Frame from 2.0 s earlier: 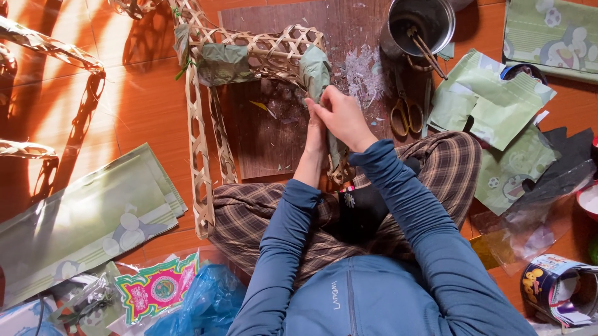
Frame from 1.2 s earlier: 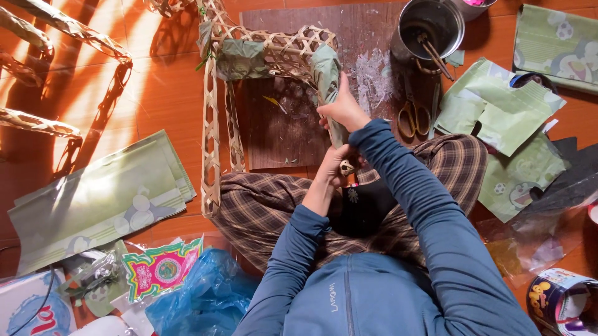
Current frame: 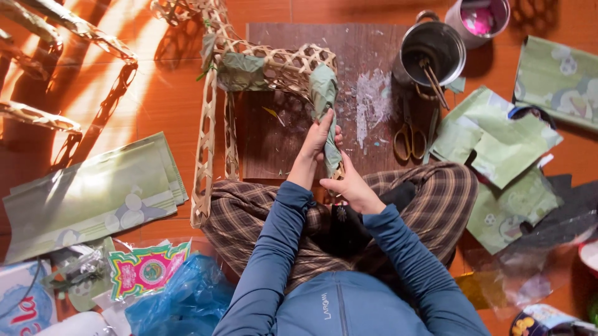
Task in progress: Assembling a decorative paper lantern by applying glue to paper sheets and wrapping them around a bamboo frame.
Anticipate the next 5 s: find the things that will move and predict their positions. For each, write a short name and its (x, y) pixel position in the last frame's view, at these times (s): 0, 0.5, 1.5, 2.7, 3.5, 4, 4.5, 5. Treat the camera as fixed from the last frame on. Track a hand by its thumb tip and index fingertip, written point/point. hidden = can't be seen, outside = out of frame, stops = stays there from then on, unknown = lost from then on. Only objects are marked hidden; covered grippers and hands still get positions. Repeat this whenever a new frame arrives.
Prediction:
woven bamboo horse frame: (276, 67) (249, 67) (165, 12) stops
crumpled green paper wrap: (325, 103) (283, 8) stops
green printed paper sheet: (93, 193) (93, 193) (93, 193) (93, 193) (93, 193) (93, 193) (56, 228) (26, 234)
left hand: (330, 110)/(329, 114) (182, 200)/(158, 193) (355, 188)/(351, 175) (377, 203)/(378, 203) (327, 195)/(328, 178) (210, 188)/(213, 186) (150, 213)/(146, 210) (108, 214)/(115, 215)
right hand: (321, 180)/(339, 149) (321, 193)/(325, 167) (344, 120)/(348, 115) (341, 77)/(341, 67) (358, 78)/(358, 74) (315, 88)/(314, 88) (327, 142)/(327, 146) (319, 143)/(317, 146)

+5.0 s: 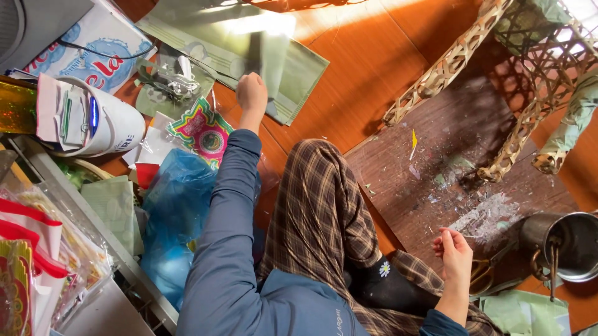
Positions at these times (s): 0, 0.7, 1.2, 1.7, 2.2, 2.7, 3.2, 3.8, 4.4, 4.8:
green printed paper sheet: (229, 42) (237, 42) (229, 30) (373, 108) (443, 198) (424, 188) (439, 194) (454, 200) stops
yellow-handled scissors: (486, 269) (486, 269) (486, 269) (486, 269) (477, 276) (469, 283) (492, 283) (426, 250) (434, 244) (435, 232)
left hand: (257, 79)/(259, 85) (296, 90)/(289, 86) (282, 74)/(282, 74) (404, 186)/(401, 182) (414, 215)/(411, 225) (403, 193)/(394, 189) (416, 207)/(405, 202) (430, 209)/(413, 207) (424, 212)/(409, 208) (426, 211)/(409, 210)
right hand: (446, 232)/(440, 230) (430, 235)/(424, 233) (427, 231)/(426, 227) (434, 223)/(428, 200) (468, 264)/(483, 251) (458, 293)/(470, 293) (479, 289)/(496, 287) (450, 249)/(418, 243) (449, 236)/(425, 234) (450, 227)/(424, 224)

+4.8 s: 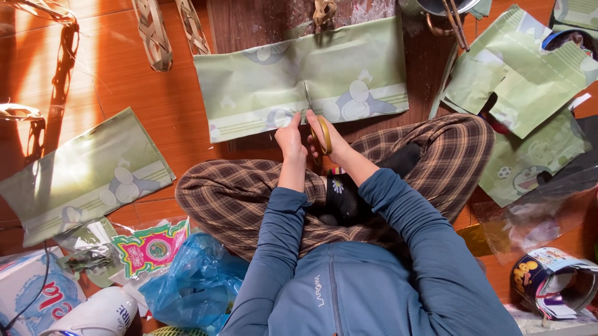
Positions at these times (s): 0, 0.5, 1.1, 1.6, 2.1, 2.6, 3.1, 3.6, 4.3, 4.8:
green printed paper sheet: (301, 79) (304, 87) (300, 86) (269, 111) (346, 80) (339, 82) (292, 90) (293, 92) (290, 87) (296, 90)
yellow-handled scissors: (316, 119) (315, 111) (307, 101) (307, 89) (394, 66) (426, 80) (447, 103) stops
pair of wooden glue sticks: (457, 25) (457, 25) (457, 25) (457, 25) (457, 25) (457, 25) (457, 25) (447, 12) (420, 31) (371, 50)
left hand: (300, 111)/(297, 122) (299, 115)/(299, 124) (304, 116)/(293, 123) (315, 119)/(311, 126) (314, 83)/(306, 63) (291, 81)/(294, 73) (268, 128)/(258, 123) (277, 131)/(272, 122) (267, 121)/(260, 116) (277, 127)/(273, 123)
right hand: (309, 109)/(308, 123) (306, 101)/(304, 115) (295, 95)/(299, 105) (298, 105)/(303, 88) (383, 79)/(386, 61) (421, 89)/(424, 78) (404, 88)/(411, 82) (450, 47)/(455, 41) (425, 73)/(417, 65) (396, 110)/(387, 93)

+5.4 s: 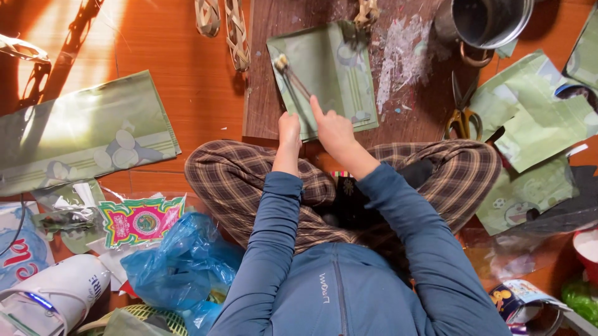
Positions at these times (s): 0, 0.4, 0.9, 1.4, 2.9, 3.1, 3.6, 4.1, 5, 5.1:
woven bamboo horse frame: (234, 33) (234, 33) (234, 33) (234, 33) (234, 33) (234, 33) outside outside outside outside
green printed paper sheet: (322, 79) (324, 83) (324, 84) (324, 83) (329, 90) (338, 86) (399, 117) (384, 159) (292, 90) (294, 100)
pair of wooden glue sticks: (296, 81) (326, 145) (363, 138) (371, 91) (521, 62) stops
left hand: (296, 113)/(291, 111) (292, 108)/(294, 109) (296, 118)/(296, 112) (298, 119)/(300, 111) (309, 109)/(308, 120) (324, 103)/(322, 113) outside (336, 98)/(325, 74) (257, 64)/(247, 38) (258, 62)/(247, 31)
right hand: (328, 122)/(314, 97) (353, 181)/(342, 158) (384, 169)/(376, 148) (382, 128)/(377, 108) (463, 82)/(447, 70) (341, 131)/(342, 106) (437, 168)/(433, 153) (351, 98)/(346, 94) (246, 25)/(237, 9) (244, 44)/(231, 26)

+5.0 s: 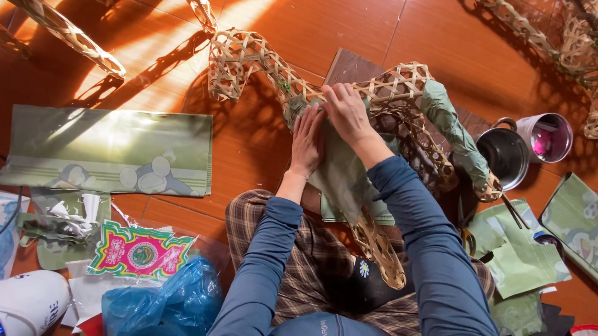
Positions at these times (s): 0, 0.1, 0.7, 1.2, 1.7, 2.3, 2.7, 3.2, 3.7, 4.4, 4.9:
woven bamboo horse frame: (364, 93) (364, 97) (366, 104) (370, 101) (378, 101) (373, 102) (368, 92) (375, 86) (363, 82) (362, 81) (367, 62)
green printed paper sheet: (344, 163) (346, 172) (338, 183) (322, 137) (330, 165) (325, 140) (320, 127) (332, 137) (325, 151) (324, 134) (208, 100)
left hand: (320, 134)/(323, 113) (321, 132)/(325, 109) (326, 131)/(327, 108) (335, 143)/(309, 123) (334, 137)/(301, 119) (323, 160)/(322, 158) (325, 156)/(310, 146) (329, 123)/(338, 126) (312, 125)/(333, 136) (299, 127)/(329, 131) (343, 145)/(316, 136)
right hand: (322, 103)/(322, 91) (322, 118)/(319, 103) (322, 170)/(325, 155) (329, 160)/(331, 149) (373, 172)/(337, 178) (331, 156)/(331, 137) (311, 160)/(320, 147) (346, 164)/(350, 165) (316, 109)/(317, 87) (334, 99)/(333, 92) (394, 169)/(383, 141)

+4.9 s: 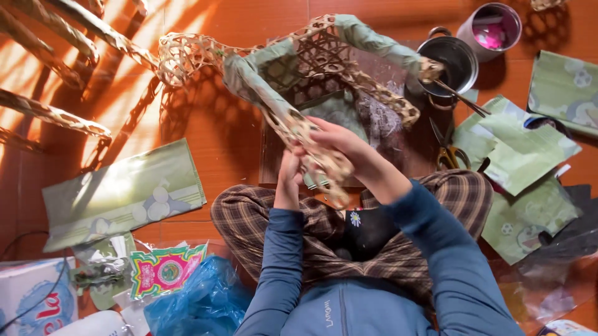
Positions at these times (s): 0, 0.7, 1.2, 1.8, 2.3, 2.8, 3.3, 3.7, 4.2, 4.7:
woven bamboo horse frame: (285, 61) (179, 25) (210, 73) (204, 74) stops
green paper piece with cartoon face: (335, 112) (324, 150) (338, 139) (340, 137) (335, 138) (337, 135) (340, 133) stops
pair of wooden glue sticks: (461, 97) (461, 97) (461, 97) (451, 103) (432, 114) (372, 149) (316, 131) (336, 179) (365, 173) (378, 141)
left hand: (303, 135)/(285, 138) (271, 122)/(283, 117) (272, 155)/(280, 143) (309, 168)/(303, 167) (308, 169)/(301, 166) (311, 167)/(310, 159) (314, 161)/(310, 160) (310, 154)/(310, 156) (315, 158)/(308, 156) (316, 160)/(310, 158)
right hand: (310, 134)/(303, 116) (335, 174)/(336, 156) (329, 164)/(336, 141) (464, 127)/(465, 122) (427, 144)/(426, 132) (391, 182)/(384, 159) (340, 164)/(332, 142) (362, 214)/(354, 193) (382, 197)/(380, 186) (390, 172)/(388, 167)

